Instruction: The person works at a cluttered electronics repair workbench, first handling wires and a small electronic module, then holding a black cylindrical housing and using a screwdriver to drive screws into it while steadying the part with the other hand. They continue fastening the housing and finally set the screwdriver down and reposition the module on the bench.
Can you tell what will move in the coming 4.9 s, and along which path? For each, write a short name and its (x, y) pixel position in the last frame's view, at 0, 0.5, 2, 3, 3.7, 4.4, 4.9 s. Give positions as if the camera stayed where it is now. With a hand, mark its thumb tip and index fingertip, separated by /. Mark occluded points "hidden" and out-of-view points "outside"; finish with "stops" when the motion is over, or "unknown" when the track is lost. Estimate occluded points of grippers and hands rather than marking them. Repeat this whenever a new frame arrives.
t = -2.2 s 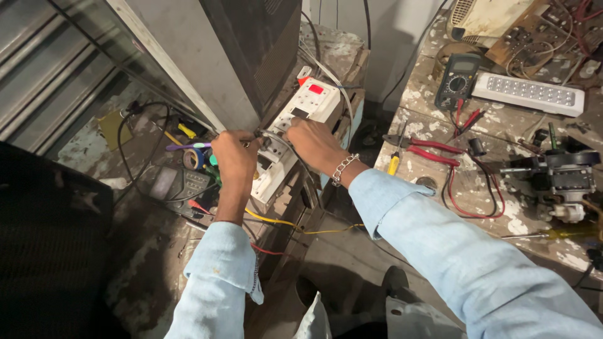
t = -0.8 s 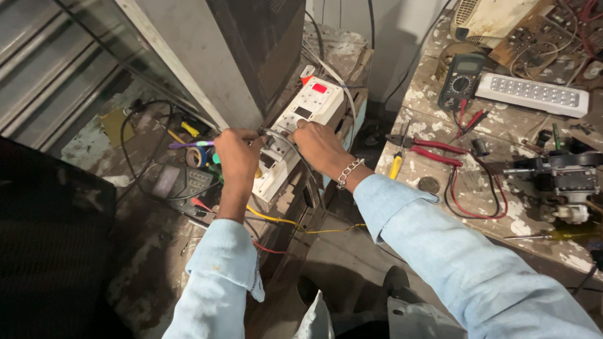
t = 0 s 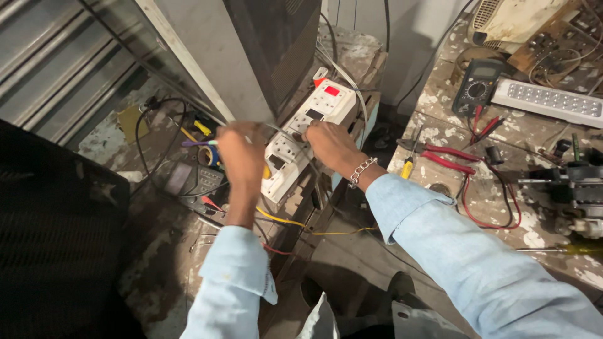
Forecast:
electric motor with black bracket: (586, 179) (586, 179) (586, 179) (586, 179) (554, 166) (536, 176) (539, 176)
thin black power cord: (316, 174) (293, 209) (281, 202) (463, 262) (483, 282) stops
left hand: (261, 126)/(258, 121) (208, 182)/(202, 179) (240, 163)/(233, 149) (461, 222)/(468, 207) (491, 184)/(496, 145) (511, 147)/(506, 153) (513, 152)/(501, 156)
right hand: (314, 140)/(307, 138) (303, 149)/(287, 144) (266, 157)/(254, 143) (552, 224)/(560, 210) (566, 176)/(574, 156) (561, 179)/(550, 161) (564, 182)/(557, 163)

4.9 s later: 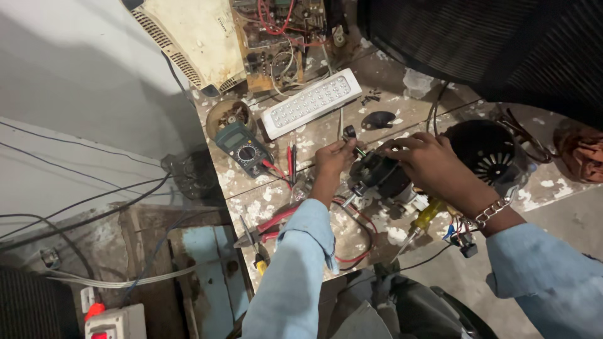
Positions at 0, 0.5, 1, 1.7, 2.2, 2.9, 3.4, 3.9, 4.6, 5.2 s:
left hand: (354, 141)/(351, 142) (354, 143)/(358, 133) (353, 142)/(352, 139) (345, 138)/(349, 133) (347, 136)/(349, 133) (363, 163)/(353, 153) (370, 159)/(361, 157) (364, 155)/(359, 154) (351, 145)/(355, 136) (351, 142)/(354, 139)
right hand: (403, 168)/(386, 152) (405, 165)/(387, 151) (387, 167)/(378, 151) (375, 181)/(374, 127) (375, 179)/(377, 141) (369, 159)/(371, 153) (385, 166)/(381, 146) (386, 171)/(384, 147) stops

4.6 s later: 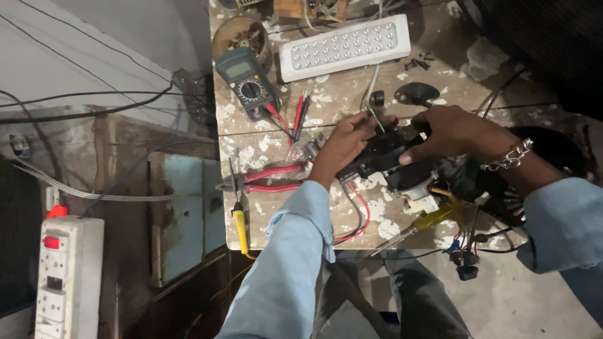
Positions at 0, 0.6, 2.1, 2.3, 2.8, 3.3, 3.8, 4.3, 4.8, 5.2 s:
electric motor with black bracket: (402, 163) (405, 165) (404, 166) (405, 165) (405, 166) (402, 164) (403, 164) (394, 162) (413, 171) (413, 171)
black cylindrical housing: (537, 169) (537, 169) (537, 169) (537, 169) (537, 169) (537, 169) (537, 169) (530, 189) (540, 182) (524, 174)
small wired rotary switch: (464, 259) (464, 259) (464, 259) (464, 259) (464, 259) (464, 259) (464, 259) (464, 259) (464, 259) (444, 248)
left hand: (379, 120)/(386, 111) (380, 116)/(384, 114) (383, 114)/(386, 121) (384, 113)/(386, 121) (386, 105)/(377, 111) (385, 106)/(378, 118) (385, 108)/(379, 115) (462, 186)/(462, 155) (460, 232)/(472, 207) (464, 260)/(444, 210)
right hand: (407, 164)/(419, 131) (409, 164)/(418, 133) (407, 163)/(420, 138) (407, 162)/(422, 137) (405, 163)/(415, 136) (402, 163)/(416, 141) (401, 162)/(411, 128) (505, 139)/(519, 105) (545, 220)/(602, 139) (519, 205)/(568, 122)

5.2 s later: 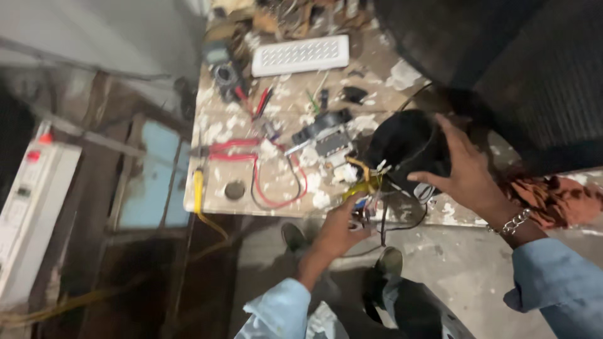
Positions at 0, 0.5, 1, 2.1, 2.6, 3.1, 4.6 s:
small wired rotary switch: (359, 218) (359, 198) (366, 189) (387, 172) (394, 168) stops
left hand: (376, 231)/(364, 189) (356, 202)/(355, 194) (363, 193)/(353, 181) (389, 187)/(384, 156) (399, 179)/(393, 155) (398, 181)/(395, 153) (396, 189)/(394, 159)
right hand: (412, 179)/(440, 116) (405, 187)/(437, 116) (405, 177)/(411, 142) (391, 181)/(393, 159) (393, 175)/(400, 160) (394, 175)/(402, 161) (394, 183)/(405, 166)

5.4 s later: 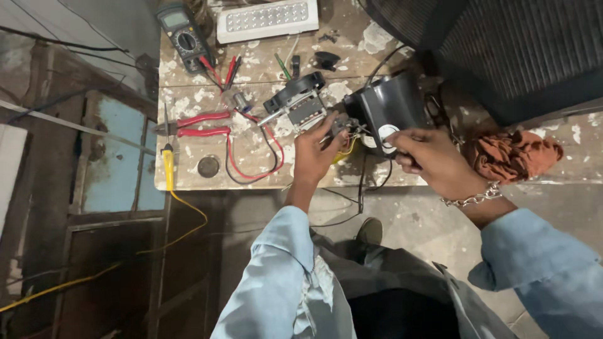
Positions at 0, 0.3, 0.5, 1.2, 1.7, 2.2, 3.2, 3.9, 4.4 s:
black cylindrical housing: (391, 111) (391, 111) (391, 111) (391, 111) (391, 111) (378, 109) (390, 104) (382, 102) (385, 110)
small wired rotary switch: (343, 127) (342, 129) (342, 138) (335, 145) (335, 145) (342, 140) (374, 137) (377, 137) (369, 138)
small black knob: (415, 143) (425, 145) (428, 150) (434, 162) hidden hidden hidden hidden hidden
left hand: (346, 134)/(339, 113) (349, 139)/(340, 114) (353, 145)/(341, 117) (406, 195)/(409, 180) (367, 172)/(364, 162) (349, 153)/(337, 128) (374, 145)/(376, 118) (378, 151)/(377, 134) (377, 155)/(375, 134)
right hand: (395, 139)/(387, 143) (430, 128)/(418, 129) (437, 146)/(430, 138) (425, 171)/(432, 152) (423, 153)/(436, 137) (363, 143)/(368, 90) (389, 144)/(402, 111) (388, 127)/(410, 80) (382, 164)/(431, 98)

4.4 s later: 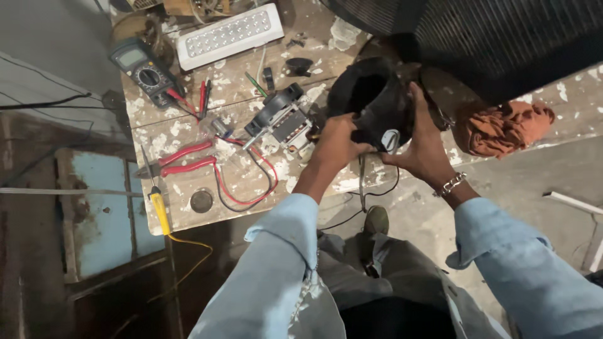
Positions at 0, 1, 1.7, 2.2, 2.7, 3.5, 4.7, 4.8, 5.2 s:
black cylindrical housing: (372, 104) (360, 107) (348, 97) (360, 97) stops
small wired rotary switch: (359, 133) (343, 138) (343, 134) (342, 130) (343, 131) (341, 133) (335, 130) (333, 129) (337, 136)
left hand: (372, 149)/(365, 127) (346, 149)/(344, 136) (339, 139)/(333, 128) (339, 139)/(341, 122) (344, 142)/(339, 122) (341, 145)/(337, 122) (339, 137)/(345, 124) (340, 135)/(344, 120) (344, 161)/(314, 128)
right hand: (379, 157)/(416, 82) (378, 155)/(391, 81) (375, 144)/(374, 63) (379, 144)/(388, 71) (377, 147)/(394, 72) (374, 149)/(400, 75) (369, 144)/(394, 75) stops

